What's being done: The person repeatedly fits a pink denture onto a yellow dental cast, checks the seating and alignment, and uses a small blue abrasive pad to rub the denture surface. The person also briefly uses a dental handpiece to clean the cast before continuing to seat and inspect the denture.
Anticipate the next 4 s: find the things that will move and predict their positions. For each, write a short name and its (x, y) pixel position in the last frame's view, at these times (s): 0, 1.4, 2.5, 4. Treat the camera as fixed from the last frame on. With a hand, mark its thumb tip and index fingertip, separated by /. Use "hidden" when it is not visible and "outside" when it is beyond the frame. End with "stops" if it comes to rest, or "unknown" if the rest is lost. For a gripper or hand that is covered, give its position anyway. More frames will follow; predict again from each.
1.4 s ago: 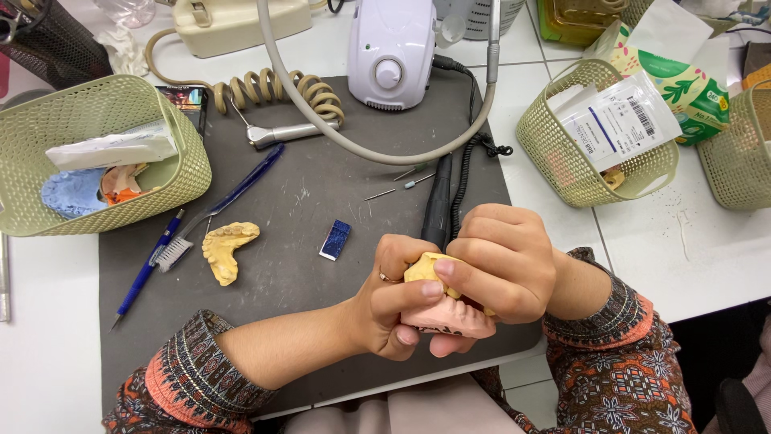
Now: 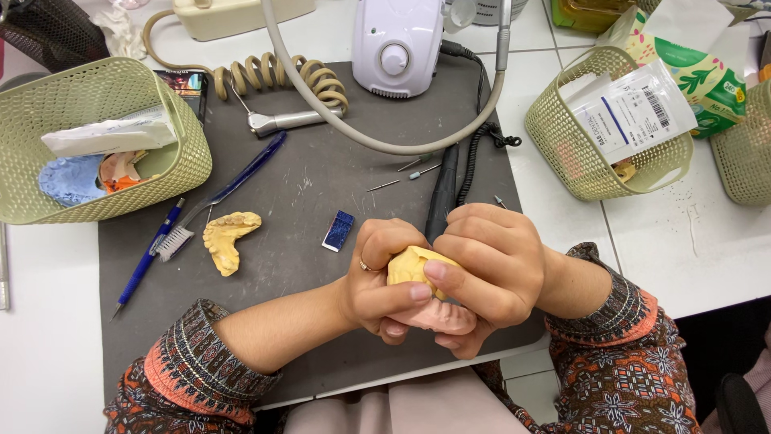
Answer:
pink dental cast: (436, 317) (443, 334) (453, 343) (453, 279)
yellow full-arch dental cast: (417, 268) (421, 286) (472, 305) (492, 242)
left hand: (408, 331)/(427, 293) (419, 346)/(425, 316) (484, 347)/(469, 282) (467, 318)/(419, 200)
right hand: (435, 335)/(434, 265) (434, 315)/(431, 290) (451, 318)/(493, 266) (559, 234)/(496, 196)

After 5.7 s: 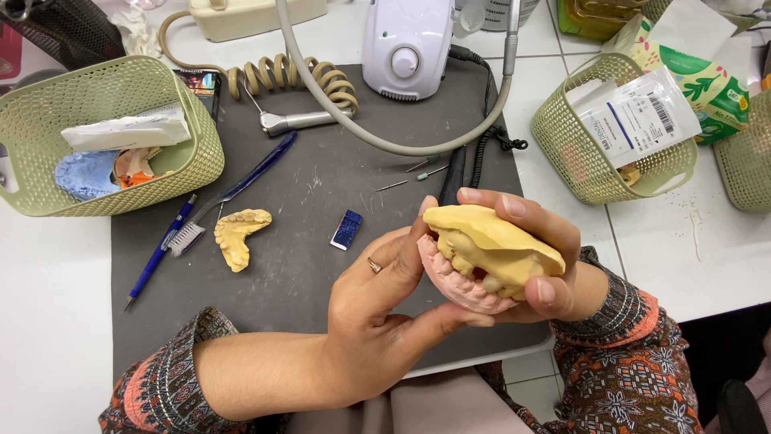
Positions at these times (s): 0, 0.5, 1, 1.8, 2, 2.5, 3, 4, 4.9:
pink dental cast: (459, 287) (461, 286) (459, 264) (480, 299) (484, 307) (482, 306) (493, 283) (498, 270) (475, 290)
yellow full-arch dental cast: (496, 247) (497, 248) (490, 228) (511, 257) (518, 265) (504, 262) (507, 236) (508, 231) (490, 243)
left hand: (482, 322)/(429, 208) (482, 319)/(433, 207) (474, 301)/(449, 211) (476, 328)/(446, 219) (476, 335)/(448, 219) (483, 343)/(433, 200) (477, 315)/(459, 197) (474, 295)/(486, 185) (455, 319)/(462, 228)
right hand: (539, 285)/(506, 214) (537, 283)/(506, 212) (464, 279)/(514, 219) (571, 276)/(492, 212) (578, 286)/(511, 215) (569, 275)/(495, 222) (568, 257)/(495, 188) (479, 296)/(535, 200) (455, 322)/(504, 226)

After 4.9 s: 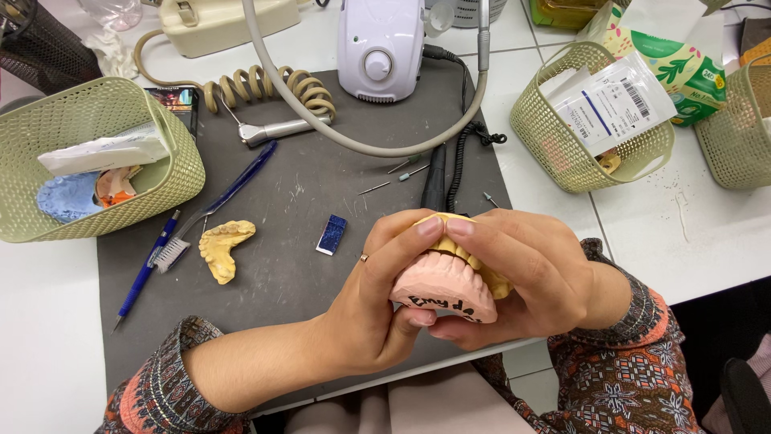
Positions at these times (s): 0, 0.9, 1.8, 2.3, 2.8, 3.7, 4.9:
pink dental cast: (443, 287) (446, 298) (404, 266) (407, 277) (409, 276) (458, 288) (478, 343)
yellow full-arch dental cast: (455, 239) (454, 246) (424, 232) (428, 240) (429, 240) (458, 241) (454, 302)
left hand: (425, 317)/(426, 226) (438, 320)/(427, 237) (440, 312)/(384, 214) (448, 324)/(384, 219) (448, 325)/(384, 216) (452, 272)/(419, 276) (473, 366)/(420, 305)
right hand: (430, 320)/(464, 222) (436, 326)/(473, 240) (437, 296)/(438, 239) (471, 286)/(459, 257) (466, 289)/(457, 253) (421, 291)/(503, 238) (423, 364)/(490, 243)

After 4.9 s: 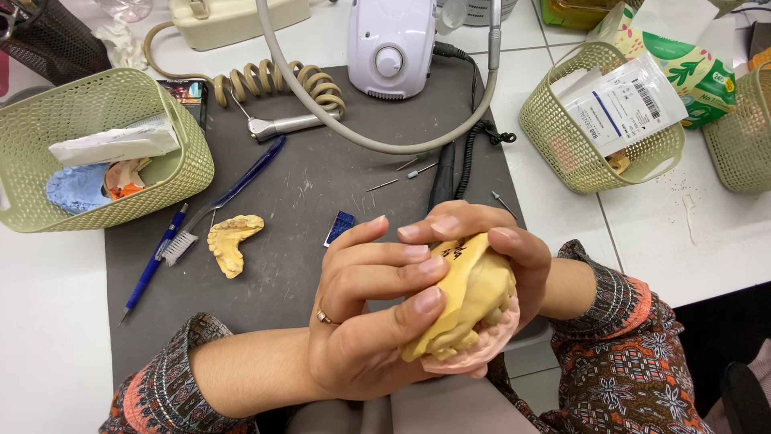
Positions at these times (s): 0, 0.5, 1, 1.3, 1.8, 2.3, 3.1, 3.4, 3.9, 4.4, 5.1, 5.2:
pink dental cast: (489, 340) (484, 350) (466, 260) (475, 265) (515, 288) (527, 318) (543, 328) (536, 315) (450, 187) (384, 210) (415, 174) (420, 172)
yellow full-arch dental cast: (465, 299) (455, 309) (434, 286) (437, 296) (459, 331) (467, 363) (498, 400) (488, 382) (439, 222) (383, 231) stops
left hand: (482, 363)/(434, 301) (488, 356)/(438, 312) (407, 311)/(454, 218) (406, 278)/(460, 235) (437, 296)/(461, 249) (456, 321)/(482, 276) (466, 369)/(494, 338) (467, 347)/(488, 314) (410, 226)/(422, 164) (385, 245)/(358, 181) (383, 259)/(374, 200) (384, 262)/(373, 204)
right hand: (430, 360)/(504, 241) (444, 369)/(472, 242) (487, 228)/(415, 216) (503, 235)/(423, 214) (541, 231)/(441, 235) (513, 255)/(462, 279) (506, 268)/(481, 312) (502, 301)/(485, 303) (428, 228)/(455, 152) (396, 230)/(386, 189) (452, 167)/(415, 159) (459, 160)/(418, 158)

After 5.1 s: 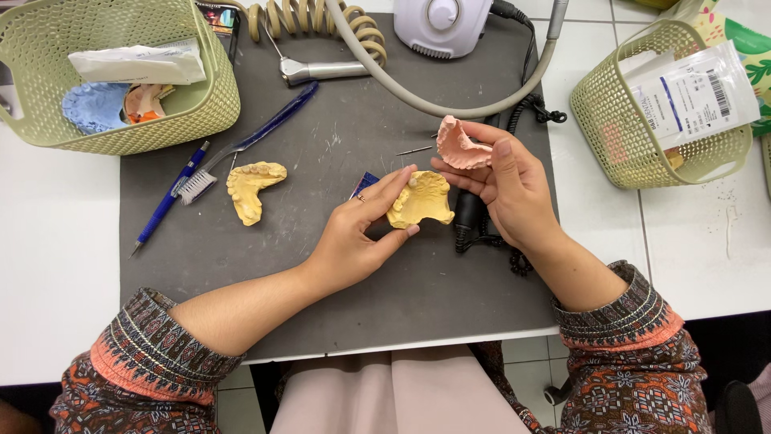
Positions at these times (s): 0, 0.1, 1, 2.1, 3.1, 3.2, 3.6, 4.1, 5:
pink dental cast: (460, 145) (465, 143) (463, 153) (424, 143) (436, 140) (432, 153) (401, 186) (395, 191) (398, 176)
yellow full-arch dental cast: (422, 201) (423, 204) (447, 262) (427, 259) stops
left hand: (411, 232)/(412, 167) (412, 235)/(414, 171) (425, 291)/(449, 232) (403, 229)/(386, 210) (371, 173)/(374, 161) (359, 166)/(370, 157) (371, 177)/(387, 181) (376, 194)/(380, 174) (366, 180)/(384, 175)
right hand: (505, 142)/(461, 129) (513, 136)/(464, 128) (506, 132)/(459, 142) (464, 116)/(428, 109) (441, 172)/(435, 105) (429, 196)/(439, 120) (397, 231)/(412, 168) (392, 235)/(398, 177) (393, 216)/(403, 157)

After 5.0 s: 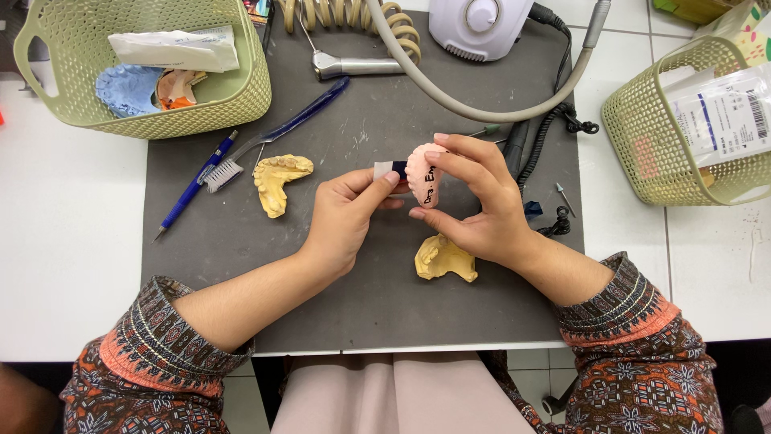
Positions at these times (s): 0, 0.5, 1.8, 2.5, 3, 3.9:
pink dental cast: (424, 174) (424, 170) (475, 146) (425, 166) (424, 168) (494, 133)
left hand: (390, 176)/(407, 173) (391, 180)/(412, 178) (382, 172)/(399, 164) (386, 174)/(408, 174) (384, 172)/(405, 173) (375, 159)/(376, 117)
right hand: (415, 214)/(432, 155) (415, 208)/(430, 157) (522, 153)/(472, 118) (416, 206)/(433, 148) (417, 207)/(427, 163) (541, 123)/(487, 107)

